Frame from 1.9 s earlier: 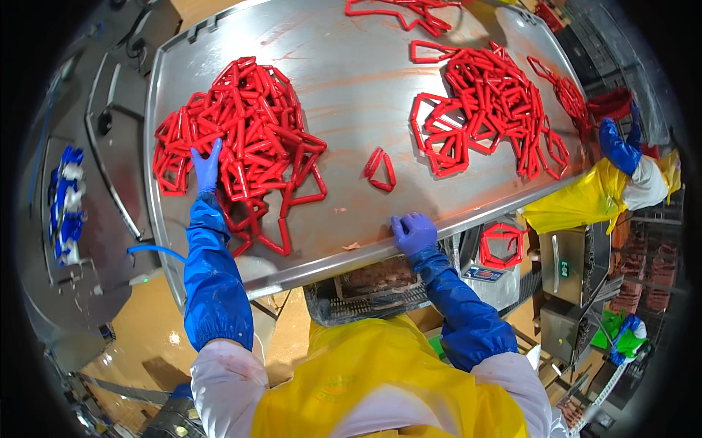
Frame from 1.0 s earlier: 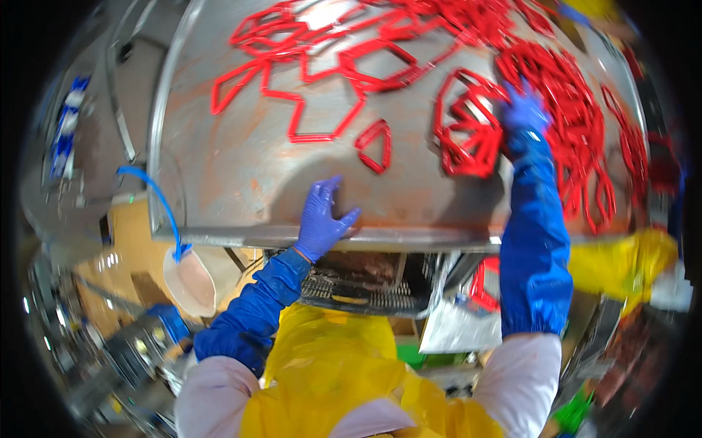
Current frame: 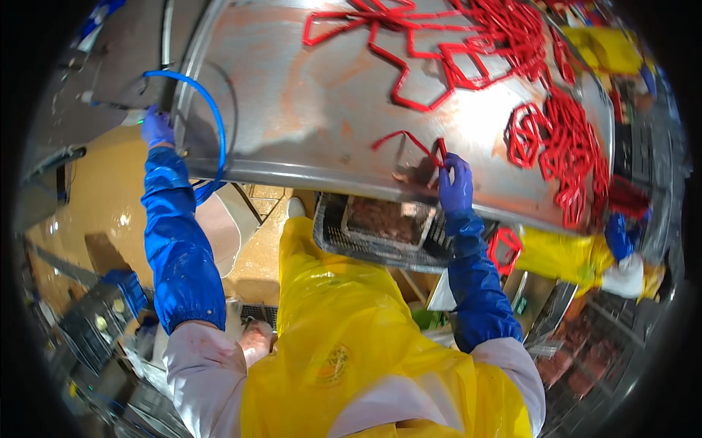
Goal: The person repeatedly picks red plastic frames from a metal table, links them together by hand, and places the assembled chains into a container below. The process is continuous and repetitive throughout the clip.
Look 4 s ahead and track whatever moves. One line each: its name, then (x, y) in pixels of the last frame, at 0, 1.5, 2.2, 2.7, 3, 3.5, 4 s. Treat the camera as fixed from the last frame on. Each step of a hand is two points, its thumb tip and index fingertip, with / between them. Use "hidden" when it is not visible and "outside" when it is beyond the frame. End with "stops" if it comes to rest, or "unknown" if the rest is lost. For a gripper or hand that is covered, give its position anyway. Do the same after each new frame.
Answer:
short red sausage piece: (426, 149) (420, 230) (380, 237) (376, 240) (308, 288) (204, 365) hidden
loop of red sausage links: (505, 250) (505, 250) (505, 250) (539, 236) (578, 221) hidden hidden
left hand: (157, 106)/(159, 103) (478, 174)/(494, 171) (337, 247)/(334, 240) (362, 244)/(358, 233) (290, 286)/(287, 280) (209, 368)/(208, 363) (220, 250)/(203, 238)
right hand: (445, 169)/(448, 161) (405, 249)/(399, 247) (453, 240)/(462, 235) (561, 237)/(565, 233) (593, 212)/(593, 212) (382, 217)/(379, 208) (385, 235)/(386, 225)

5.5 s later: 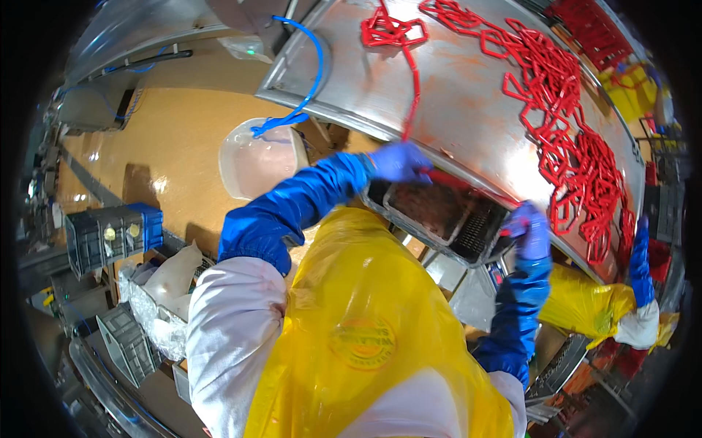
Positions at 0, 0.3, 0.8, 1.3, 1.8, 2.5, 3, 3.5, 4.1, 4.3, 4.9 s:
long red sausage chain: (410, 115) (421, 101) (459, 147) (461, 153) (448, 146) (430, 147) (426, 137) (438, 141) (441, 143) (442, 143) (446, 150)
left hand: (424, 181)/(425, 171) (359, 82)/(352, 80) (442, 133)/(442, 124) (439, 177)/(437, 173) (443, 162)/(429, 172) (435, 174)/(429, 172) (431, 159)/(428, 159) (451, 150)/(446, 153) (430, 148)/(430, 150) (434, 140)/(432, 138) (448, 172)/(455, 152)
right hand: (525, 211)/(520, 220) (620, 237)/(618, 241) (558, 143)/(549, 141) (478, 149)/(480, 152) (432, 172)/(433, 170) (436, 175)/(432, 181) (425, 195)/(427, 194) (431, 166)/(433, 160) (437, 156)/(440, 149) (442, 140)/(435, 146) (443, 158)/(433, 159)

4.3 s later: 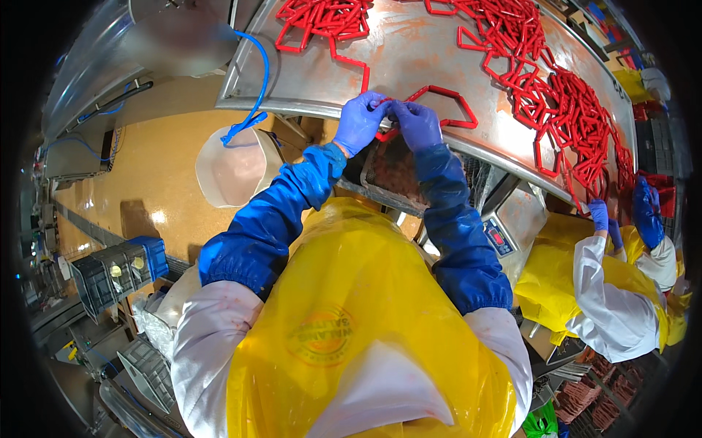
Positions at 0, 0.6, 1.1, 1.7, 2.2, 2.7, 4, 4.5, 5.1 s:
long red sausage chain: (395, 106) (396, 111) (401, 106) (422, 107) (360, 57) (326, 14) (332, 12) stops
left hand: (386, 105)/(384, 104) (401, 130)/(403, 109) (402, 118)/(400, 100) (396, 71)/(391, 37) (337, 21)/(334, 7) (345, 33)/(337, 10) (251, 186)/(246, 185) (204, 130)/(202, 129) (230, 62)/(228, 69)
right hand: (395, 103)/(390, 111) (400, 121)/(391, 125) (408, 113)/(406, 102) (447, 117)/(446, 111) (439, 123)/(439, 97) (335, 34)/(336, 24) unknown

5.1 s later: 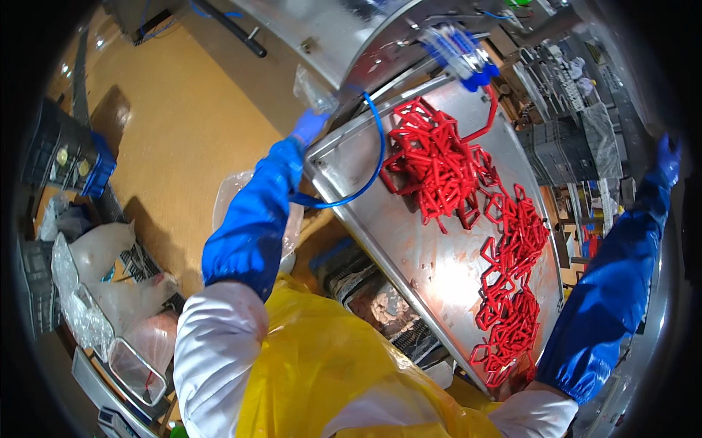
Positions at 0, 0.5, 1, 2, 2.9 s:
left hand: (328, 117)/(316, 114) (377, 23)/outside (377, 26)/outside (294, 334)/(300, 332) (257, 243)/(251, 240)

